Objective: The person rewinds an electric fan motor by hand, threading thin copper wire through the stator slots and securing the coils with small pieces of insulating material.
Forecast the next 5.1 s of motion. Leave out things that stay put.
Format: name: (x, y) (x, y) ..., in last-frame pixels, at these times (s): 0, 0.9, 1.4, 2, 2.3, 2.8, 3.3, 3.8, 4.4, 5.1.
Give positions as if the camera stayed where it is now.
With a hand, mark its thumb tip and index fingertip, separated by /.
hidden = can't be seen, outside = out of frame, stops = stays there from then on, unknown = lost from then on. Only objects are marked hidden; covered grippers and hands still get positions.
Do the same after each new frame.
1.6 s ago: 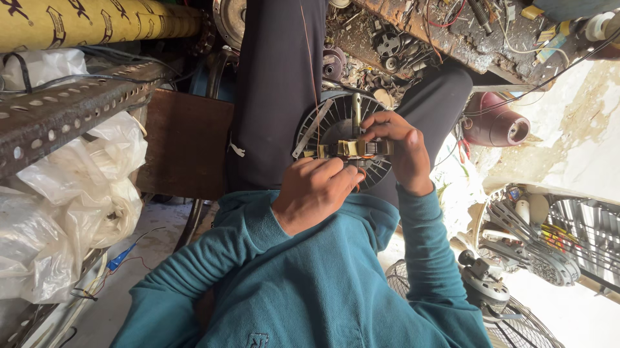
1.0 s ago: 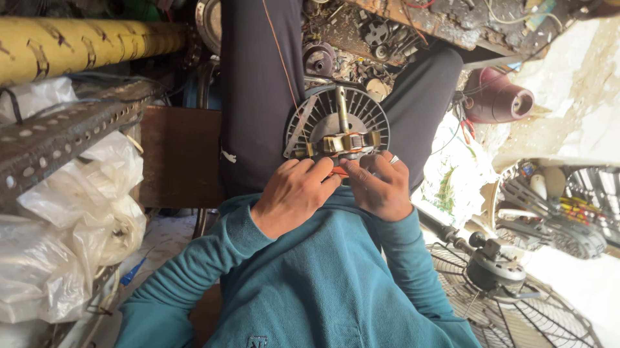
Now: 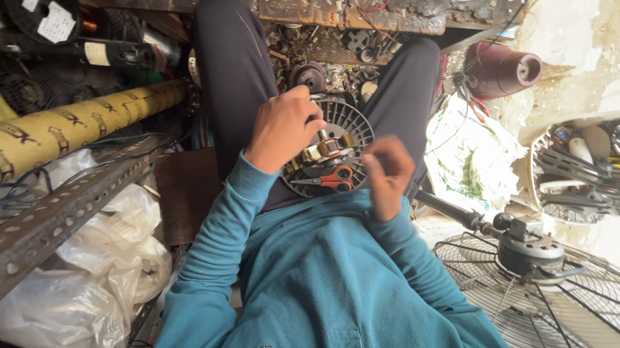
thin copper wire: (260, 53) (236, 99) (237, 94) (240, 91) (241, 89) (244, 86) (241, 101) (242, 94) (243, 86) (242, 92)
left hand: (326, 122)/(318, 119) (317, 174)/(316, 169) (317, 178)/(319, 171) (343, 160)/(343, 159) (337, 118)/(331, 117) (310, 142)/(304, 145) (320, 192)/(317, 191) (332, 109)/(322, 104) (331, 198)/(332, 181) (325, 106)/(310, 102)
right hand: (365, 154)/(364, 152) (369, 133)/(333, 141) (363, 129)/(329, 140) (343, 171)/(338, 170) (340, 162)/(340, 164) (361, 119)/(328, 135) (325, 184)/(328, 169) (366, 149)/(362, 153) (360, 139)/(360, 124) (367, 149)/(358, 134)

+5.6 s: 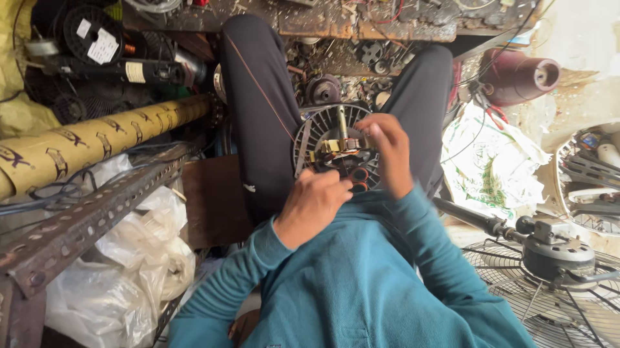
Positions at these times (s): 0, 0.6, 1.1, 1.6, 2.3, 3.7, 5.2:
fan motor stator with shaft: (342, 147) (343, 149) (345, 151) (345, 151) (344, 142) (343, 188) (368, 169)
thin copper wire: (265, 97) hidden hidden (273, 62) (254, 101) hidden (275, 90)
left hand: (352, 195)/(351, 187) (363, 183)/(365, 179) (367, 115)/(357, 115) (332, 114)/(326, 113) (322, 154)/(322, 156) (353, 121)/(340, 123) (358, 189)/(364, 186)
right hand: (373, 126)/(362, 127) (345, 188)/(347, 179) (359, 164)/(352, 163) (377, 164)/(361, 163) (374, 111)/(347, 133) (387, 204)/(388, 197) (398, 161)/(379, 158)

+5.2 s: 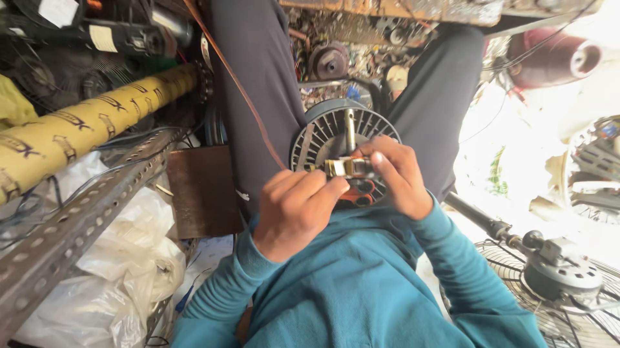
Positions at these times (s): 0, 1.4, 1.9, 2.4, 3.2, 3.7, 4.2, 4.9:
fan motor stator with shaft: (349, 168) (327, 150) (325, 155) (326, 150) (326, 150) (326, 150) (321, 154) (307, 150)
thin copper wire: (247, 102) (246, 75) (221, 110) (243, 122) (265, 97) (254, 73) (227, 82) (217, 115)
left hand: (337, 186)/(341, 182) (306, 116)/(302, 116) (288, 139)/(288, 141) (328, 199)/(330, 193) (338, 165)/(344, 156) (305, 108)/(297, 110) (290, 110)/(287, 113) (280, 147)/(280, 151)
right hand: (374, 157)/(359, 157) (366, 162)/(349, 162) (350, 126)/(326, 145) (344, 138)/(340, 133) (344, 176)/(342, 177) (357, 156)/(353, 152) (343, 144)/(338, 143) (338, 112)/(320, 143)

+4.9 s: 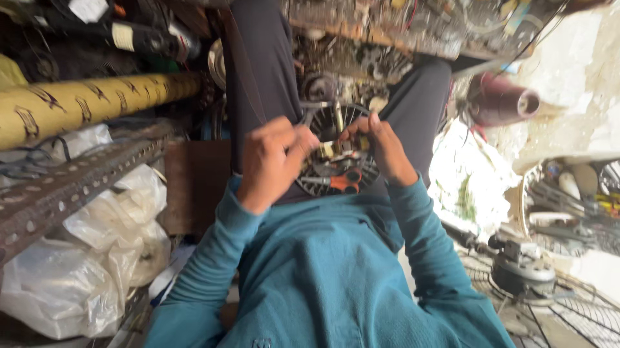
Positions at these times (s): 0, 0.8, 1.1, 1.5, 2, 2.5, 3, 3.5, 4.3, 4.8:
fan motor stator with shaft: (341, 148) (364, 147) (364, 147) (364, 147) (364, 147) (364, 147) (364, 147) (348, 149) stops
thin copper wire: (254, 87) (322, 89) (308, 90) (289, 91) (267, 92) (271, 83) (274, 73) (277, 63) hidden hidden
left hand: (312, 137)/(310, 142) (358, 186)/(355, 184) (359, 164)/(356, 165) (340, 115)/(332, 113) (340, 188)/(340, 182) (366, 128)/(361, 131) (374, 129)/(365, 120) (327, 114)/(316, 114) (354, 169)/(357, 164) (325, 112)/(318, 113)
right hand: (375, 114)/(345, 140) (356, 185)/(361, 170) (353, 180)/(353, 176) (390, 151)/(378, 152) (364, 139)/(358, 130) (354, 171)/(351, 167) (357, 167)/(355, 168) (381, 137)/(358, 137) (350, 177)/(352, 172) (385, 146)/(369, 145)

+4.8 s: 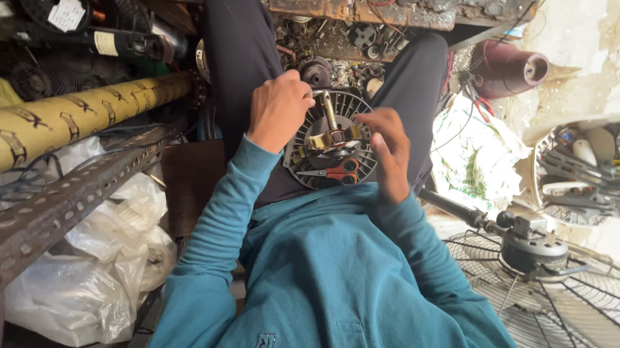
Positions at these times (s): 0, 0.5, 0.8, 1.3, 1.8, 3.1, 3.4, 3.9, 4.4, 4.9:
thin copper wire: hidden (259, 79) (256, 80) (251, 82) (246, 84) (255, 77) (258, 92) (280, 51) (260, 83) (243, 81)
left hand: (316, 101)/(309, 103) (333, 190)/(334, 174) (337, 175)/(339, 171) (331, 96)/(321, 96) (326, 172)/(318, 174) (337, 176)/(333, 177) (340, 191)/(337, 189) (323, 95)/(316, 95) (341, 182)/(339, 180) (350, 113)/(344, 113)
right hand: (379, 133)/(363, 133) (358, 132)/(352, 128) (341, 177)/(349, 168) (372, 141)/(375, 130) (361, 107)/(339, 118) (359, 111)/(340, 122) (343, 176)/(344, 160) (376, 144)/(371, 128) (362, 113)/(354, 110) (347, 154)/(347, 156)

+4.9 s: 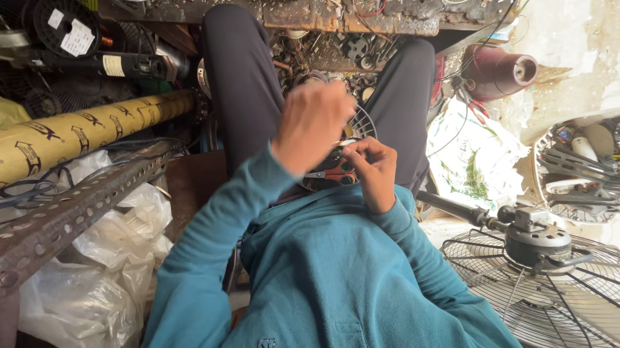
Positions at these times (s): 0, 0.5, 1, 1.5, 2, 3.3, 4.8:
fan motor stator with shaft: (341, 143) (331, 137) stops
thin copper wire: (243, 83) (226, 81) (245, 87) (254, 83) hidden (268, 71) (258, 79)
left hand: (347, 110)/(341, 111) (290, 102)/(285, 101) (316, 150)/(310, 153) (328, 175)/(325, 177) (316, 102)/(307, 100) (337, 191)/(330, 195) (329, 168)/(327, 165)
right hand: (345, 152)/(346, 154) (359, 107)/(336, 125) (353, 100)/(329, 128) (340, 171)/(341, 161) (373, 133)/(365, 128) (342, 174)/(340, 166) (339, 165)/(341, 156)

